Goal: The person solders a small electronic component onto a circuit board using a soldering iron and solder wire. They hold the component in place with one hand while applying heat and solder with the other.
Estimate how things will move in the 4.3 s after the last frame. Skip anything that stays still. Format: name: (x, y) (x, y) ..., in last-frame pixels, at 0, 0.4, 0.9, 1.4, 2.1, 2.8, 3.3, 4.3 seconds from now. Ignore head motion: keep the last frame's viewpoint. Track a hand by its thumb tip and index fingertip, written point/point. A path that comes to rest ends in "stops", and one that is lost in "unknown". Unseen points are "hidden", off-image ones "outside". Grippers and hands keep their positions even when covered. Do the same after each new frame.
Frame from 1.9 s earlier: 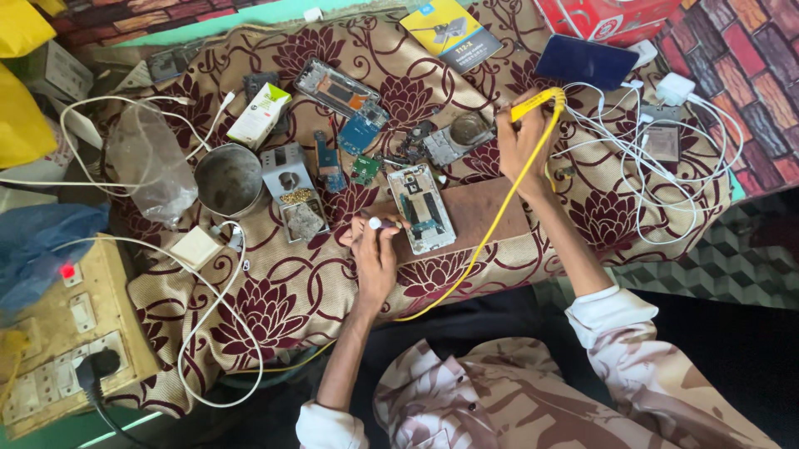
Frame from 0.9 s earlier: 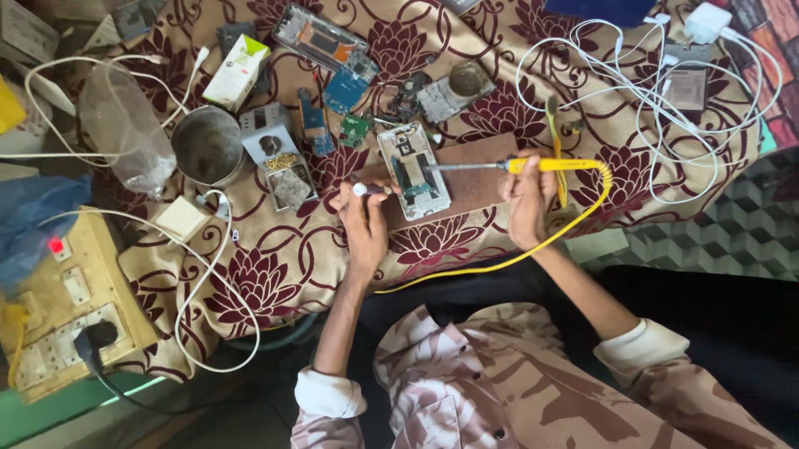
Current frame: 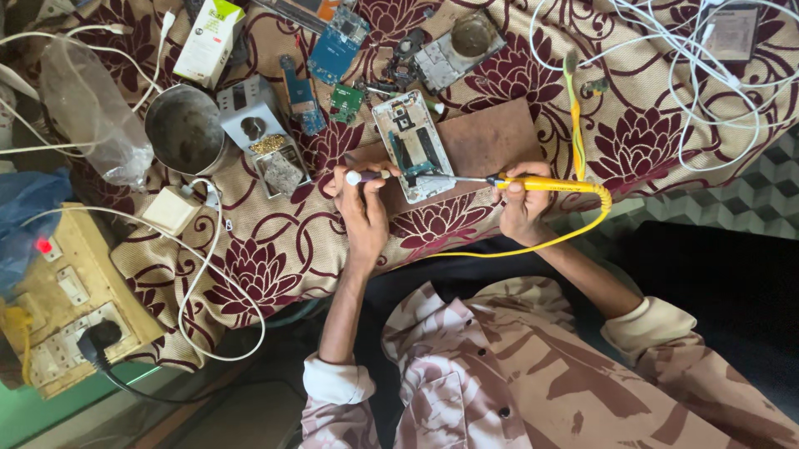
yellow soldering iron: (522, 183) (523, 181) (520, 187) (487, 175) (470, 149) (448, 163) (449, 152) (450, 165)
right hand: (513, 185)/(513, 174) (513, 181)/(513, 170) (506, 180)/(510, 176) (467, 174)/(481, 172) (445, 150)/(460, 152) (424, 163)/(441, 163) (425, 153)/(449, 158) (427, 158)/(454, 171)

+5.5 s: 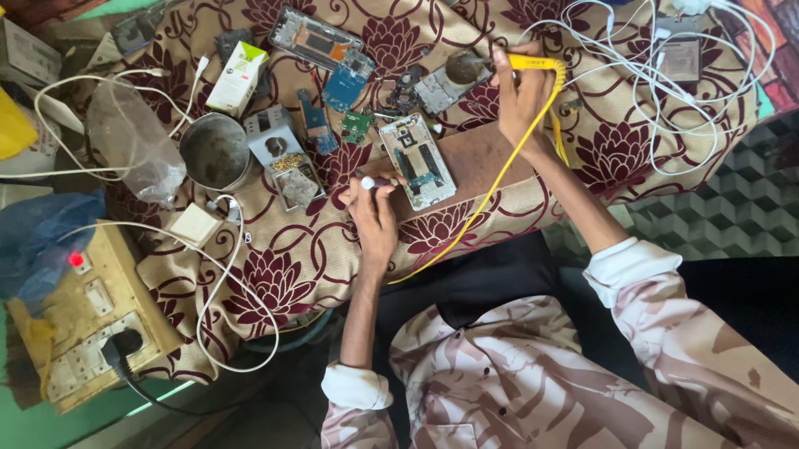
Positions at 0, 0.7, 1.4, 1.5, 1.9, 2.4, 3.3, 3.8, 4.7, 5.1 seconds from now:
yellow soldering iron: (519, 62) (499, 47) (505, 36) (501, 41) (508, 39) (514, 37) (530, 156) (517, 171) (508, 176) (508, 178)
right hand: (500, 55)/(503, 62) (475, 42)/(484, 57) (482, 29)/(495, 32) (479, 35)/(493, 35) (488, 31)/(496, 43) (490, 22)/(500, 48) (546, 140)/(533, 149) (530, 162)/(525, 160) (513, 171)/(514, 171) (511, 172)/(514, 172)

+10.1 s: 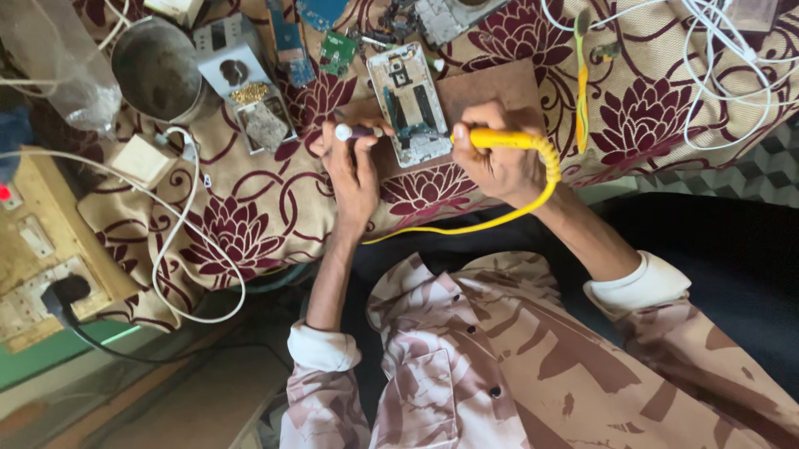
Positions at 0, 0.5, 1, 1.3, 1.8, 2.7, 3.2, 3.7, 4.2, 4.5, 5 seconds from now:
yellow soldering iron: (482, 137) (469, 121) (457, 115) (453, 119) (454, 112) (465, 115) (470, 118) (457, 128) (465, 104) (466, 122) (541, 118)
purple screwdriver with white cap: (358, 132) (356, 125) (338, 157) (344, 122) (367, 107) (369, 117) (360, 118) (347, 116) (361, 121) (365, 123) (356, 123)
left hand: (364, 134)/(371, 139) (361, 127)/(368, 125) (327, 152)/(346, 143) (347, 124)/(362, 111) (368, 114)/(380, 101) (372, 124)/(383, 111) (364, 121)/(374, 109) (354, 119)/(365, 105) (366, 126)/(374, 113) (366, 128)/(377, 116) (358, 123)/(371, 116)
right hand: (456, 129)/(470, 128) (441, 121)/(454, 114) (429, 113)/(446, 112) (425, 113)/(440, 113) (428, 109)/(443, 112) (439, 110)/(453, 115) (444, 109)/(456, 113) (432, 114)/(452, 128) (441, 91)/(457, 114) (444, 105)/(463, 124) (543, 113)/(541, 106)

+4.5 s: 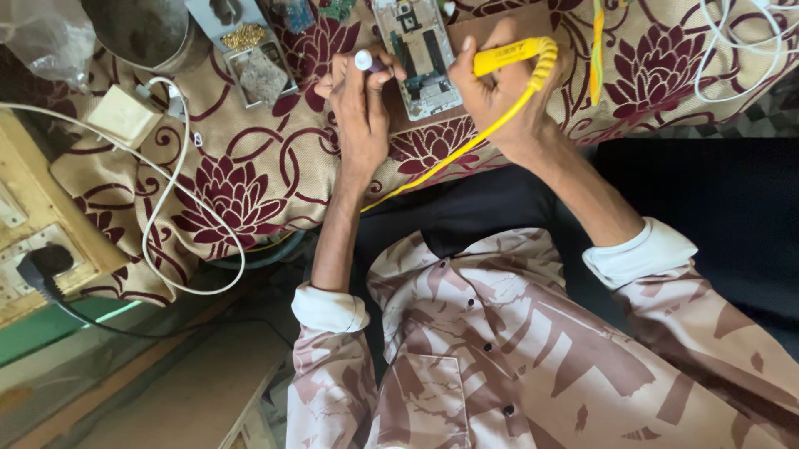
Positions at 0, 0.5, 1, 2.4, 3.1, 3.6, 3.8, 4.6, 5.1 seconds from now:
yellow soldering iron: (488, 60) (559, 61) (546, 73) (536, 79) stops
purple screwdriver with white cap: (376, 65) (366, 66) (362, 70) (363, 71) (362, 72) (358, 71) (361, 72) stops
right hand: (465, 40)/(484, 62) (563, 54)/(559, 48) (543, 78)/(551, 59) (522, 80)/(521, 71) (537, 71)/(536, 68) stops

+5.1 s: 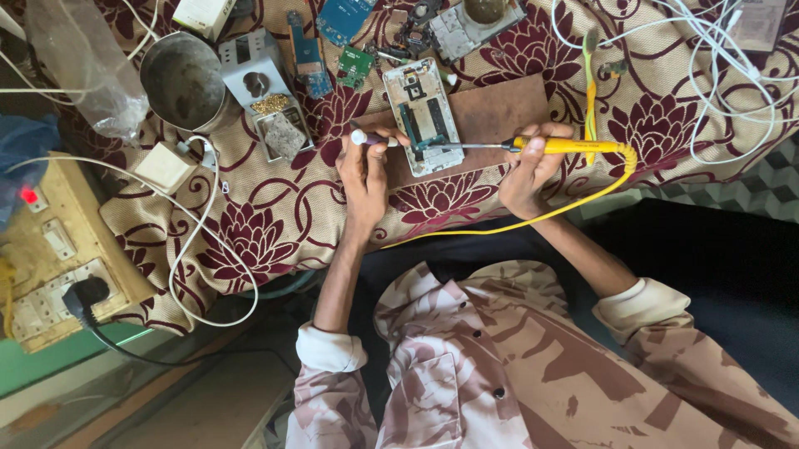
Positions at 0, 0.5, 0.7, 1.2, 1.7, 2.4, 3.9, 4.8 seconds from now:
yellow soldering iron: (532, 145) (531, 141) (529, 142) (521, 150) (562, 105) outside outside (554, 129)
right hand: (536, 137)/(535, 135) (535, 133)/(535, 131) (532, 135)/(533, 134) (506, 142)/(516, 141) (570, 96)/(566, 100) outside outside (569, 117)/(555, 115)

